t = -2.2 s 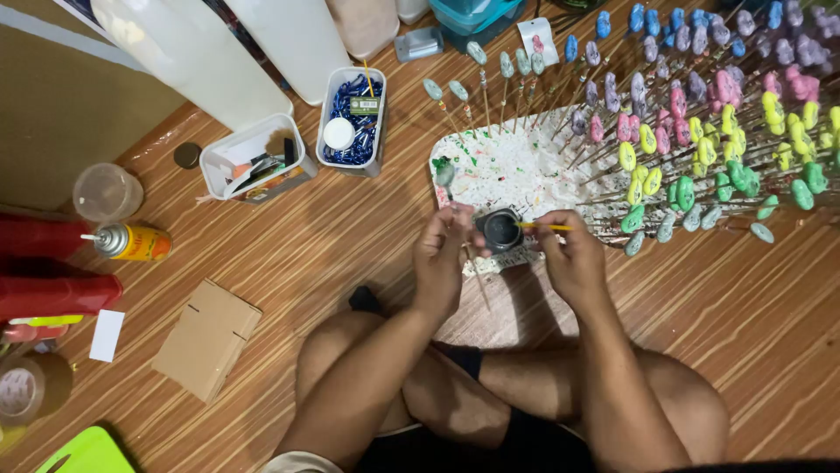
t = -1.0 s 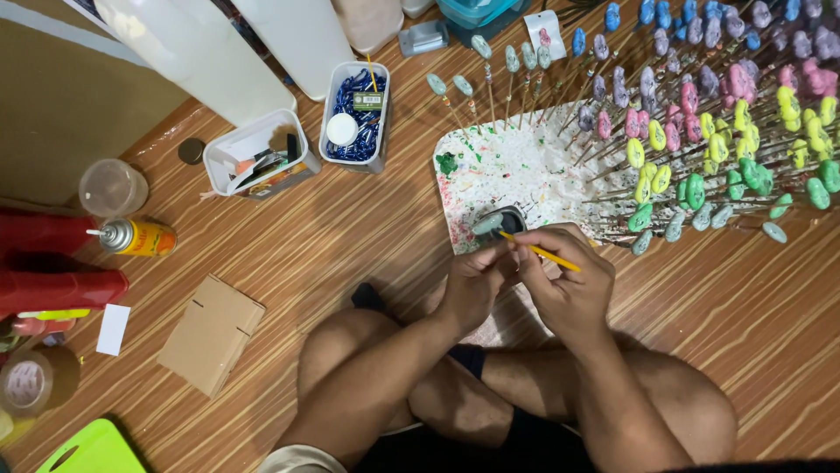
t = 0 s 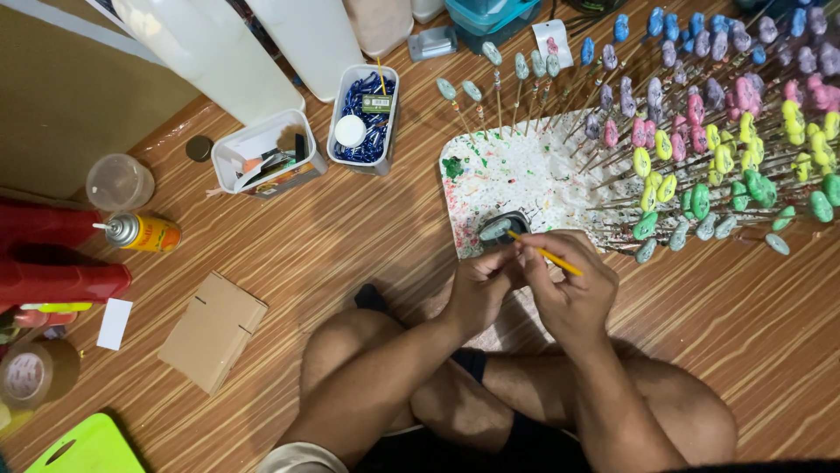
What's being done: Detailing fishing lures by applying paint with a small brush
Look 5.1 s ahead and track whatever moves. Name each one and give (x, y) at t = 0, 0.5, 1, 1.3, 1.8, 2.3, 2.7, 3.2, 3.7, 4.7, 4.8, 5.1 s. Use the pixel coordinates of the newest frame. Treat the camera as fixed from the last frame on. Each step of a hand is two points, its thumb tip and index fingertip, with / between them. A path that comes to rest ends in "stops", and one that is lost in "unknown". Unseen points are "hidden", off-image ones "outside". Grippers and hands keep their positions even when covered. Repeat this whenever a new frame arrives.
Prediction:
small yellow paintbrush: (545, 254) (530, 261) (534, 275) (527, 257) (556, 249) (544, 199) (543, 212) (541, 209) (547, 235) outside outside outside
gray-green lure on a stick: (493, 230) (490, 230) (489, 227) (466, 201) (410, 168) (398, 105) (409, 109) (422, 115) (433, 85) stops
left hand: (529, 266)/(536, 252) (516, 263)/(521, 253) (526, 257)/(530, 252) (500, 238)/(497, 225) (451, 203)/(450, 191) (428, 131)/(423, 123) (435, 131)/(429, 123) (445, 141)/(441, 131) (452, 146)/(442, 138) outside outside outside
right hand: (529, 247)/(524, 242) (513, 252)/(510, 247) (510, 261)/(505, 253) (505, 264)/(505, 252) (529, 248)/(534, 229) (546, 201)/(534, 197) (554, 199)/(531, 201) (541, 220)/(531, 211) (550, 245)/(551, 241) outside outside outside

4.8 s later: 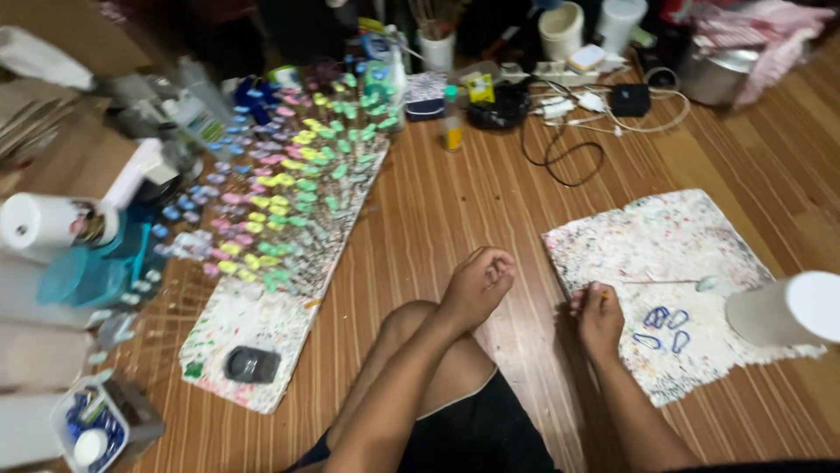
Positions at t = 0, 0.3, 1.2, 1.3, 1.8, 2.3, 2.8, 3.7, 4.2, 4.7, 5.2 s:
small yellow paintbrush: (604, 298) (646, 300) (502, 236) (465, 239) (304, 306) (177, 380) (145, 422) (209, 376) (206, 384) (160, 386) (132, 425)
gray-green lure on a stick: (706, 282) (706, 282) (515, 240) (477, 249) (294, 347) (110, 417) outside (41, 447) (41, 455) (82, 450) (104, 466)
left hand: (513, 275)/(511, 262) (527, 277)/(531, 261) (375, 288)/(372, 275) (359, 295)/(355, 284) (297, 343)/(294, 334) (212, 412)/(210, 398) (88, 463)/(81, 444) (112, 450)/(121, 433) (111, 450)/(119, 434) (140, 447)/(161, 435) (148, 463)/(169, 461)
right hand: (599, 284)/(584, 290) (631, 282)/(646, 288) (491, 249)/(483, 245) (454, 256)/(447, 252) (306, 331)/(294, 326) (189, 405)/(180, 409) (157, 440)/(154, 440) (207, 380)/(205, 381) (206, 386)/(200, 387) (157, 379)/(156, 385) (123, 444)/(123, 447)

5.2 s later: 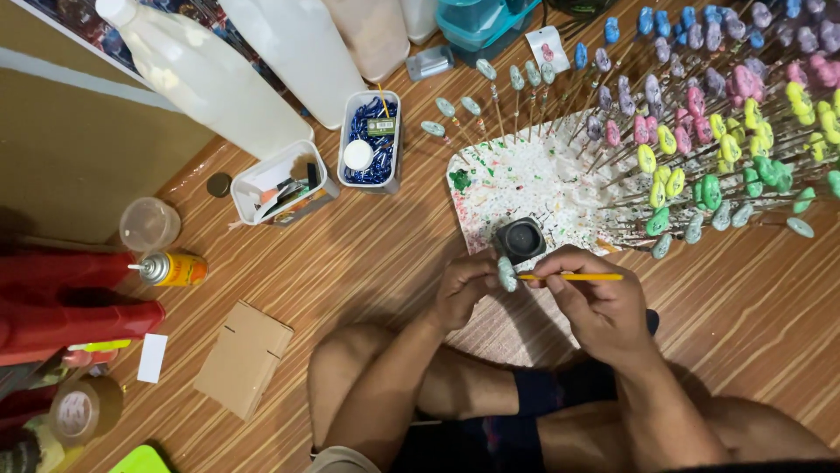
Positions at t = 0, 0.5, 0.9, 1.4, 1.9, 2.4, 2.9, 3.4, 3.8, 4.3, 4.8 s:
small yellow paintbrush: (570, 277) (566, 284) (564, 290) (564, 284) (564, 284) (565, 278) (562, 298) (563, 303) (567, 237) (552, 234) (599, 253)
gray-green lure on a stick: (507, 273) (508, 280) (507, 279) (506, 281) (507, 281) (509, 285) (506, 286) (504, 285) (455, 214) (439, 195) (489, 238)
left hand: (497, 279)/(502, 290) (497, 285)/(503, 293) (496, 284)/(501, 293) (495, 283)/(502, 292) (496, 285)/(499, 295) (497, 287)/(500, 297) (493, 289)/(496, 298) (493, 288)/(502, 298) (458, 238)/(473, 225) (446, 228)/(459, 210) (511, 276)/(517, 258)
right hand: (547, 282)/(537, 279) (541, 286)/(536, 286) (538, 289)/(533, 294) (537, 284)/(531, 287) (539, 284)/(532, 287) (538, 277)/(531, 276) (537, 297)/(529, 302) (537, 300)/(530, 305) (567, 239)/(562, 236) (546, 241)/(544, 233) (604, 251)/(595, 244)

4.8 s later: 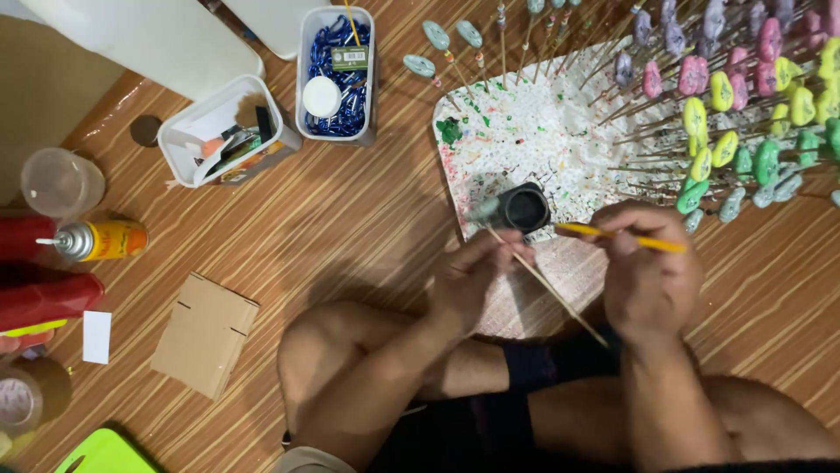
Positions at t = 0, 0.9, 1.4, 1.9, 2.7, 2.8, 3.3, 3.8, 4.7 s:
small yellow paintbrush: (619, 236) (561, 256) (573, 250) (567, 264) (559, 211) (557, 213) (560, 259) (561, 265) (550, 271)
gray-green lure on a stick: (484, 210) (505, 230) (504, 231) (505, 233) (435, 180) (440, 183) (496, 233) stops
left hand: (509, 256)/(517, 235) (537, 269)/(539, 249) (530, 268)/(534, 252) (540, 273)/(538, 254) (449, 219)/(465, 197) (456, 220)/(469, 201) (525, 261)/(532, 248) (530, 267)/(535, 258) (528, 270)/(534, 262)
right hand: (626, 234)/(615, 225) (543, 250)/(541, 245) (550, 246)/(550, 244) (545, 255)/(543, 252) (552, 221)/(552, 211) (551, 222)/(548, 211) (542, 258)/(537, 250) (545, 255)/(538, 254) (533, 261)/(525, 259)

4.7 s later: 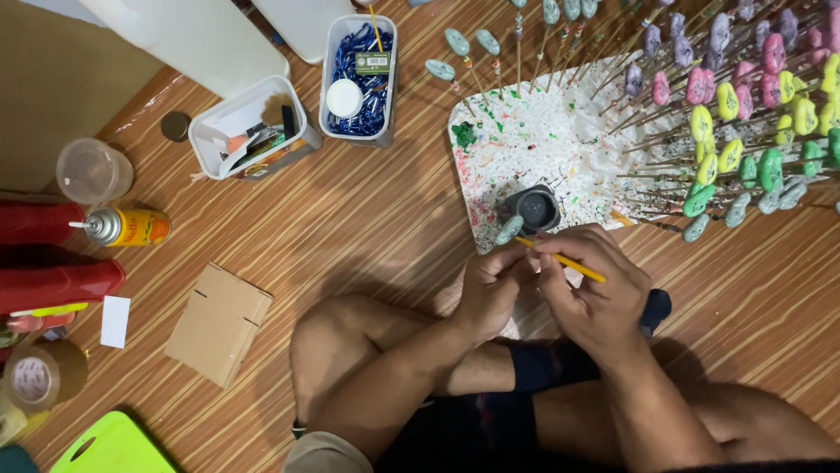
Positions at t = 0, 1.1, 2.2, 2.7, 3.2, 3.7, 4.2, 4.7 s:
small yellow paintbrush: (560, 259) (594, 190) (569, 175) (571, 176) (664, 265) (778, 372) outside outside
gray-green lure on a stick: (509, 230) (382, 126) (409, 100) (417, 92) (447, 76) stops
left hand: (538, 264)/(544, 257) (438, 148)/(431, 142) (441, 112)/(438, 109) (443, 110)/(442, 103) (457, 109)/(451, 100) (458, 131)/(444, 145) (637, 292)/(627, 288) outside
right hand: (544, 249)/(537, 247) (579, 195)/(579, 178) (585, 177)/(563, 185) (587, 180)/(565, 189) (564, 235)/(571, 234) (638, 263)/(631, 248) outside outside

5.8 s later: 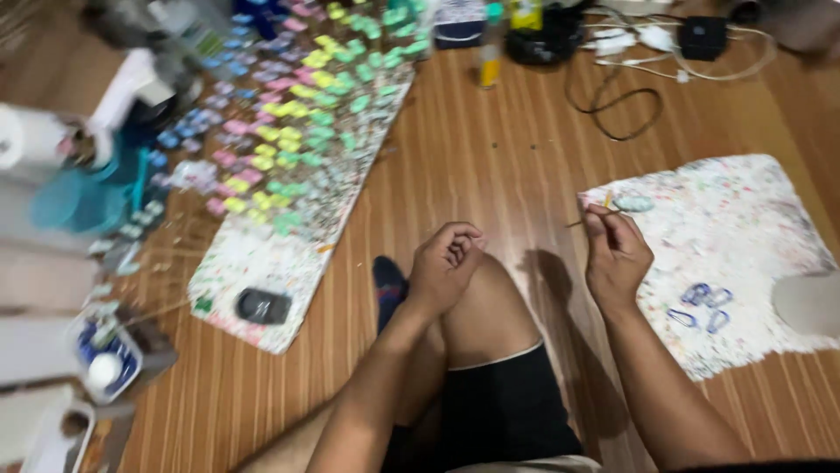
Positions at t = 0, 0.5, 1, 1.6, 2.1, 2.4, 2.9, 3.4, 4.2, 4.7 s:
small yellow paintbrush: (608, 201) (323, 276) (195, 360) (260, 316) (249, 320) (256, 320) (235, 325) (253, 319) (246, 319) (212, 366)
gray-green lure on a stick: (634, 202) (327, 254) (162, 365) (162, 359) (188, 360) (186, 362) (200, 370) (193, 375) (199, 377) (228, 382)
left hand: (481, 249)/(479, 236) (267, 357)/(259, 348) (198, 377)/(187, 373) (177, 378)/(174, 372) (194, 381)/(199, 370) (190, 379)/(199, 369) (199, 389)/(220, 383) (195, 393)/(213, 391) (197, 392)/(213, 395) (220, 399)/(237, 392)
right hand: (588, 212)/(589, 209) (321, 299)/(319, 294) (211, 381)/(197, 379) (258, 320)/(256, 317) (249, 324)/(244, 323) (254, 327)/(247, 325) (227, 317)/(231, 323) (252, 321)/(251, 322) (246, 316)/(241, 323) (203, 384)/(200, 384)

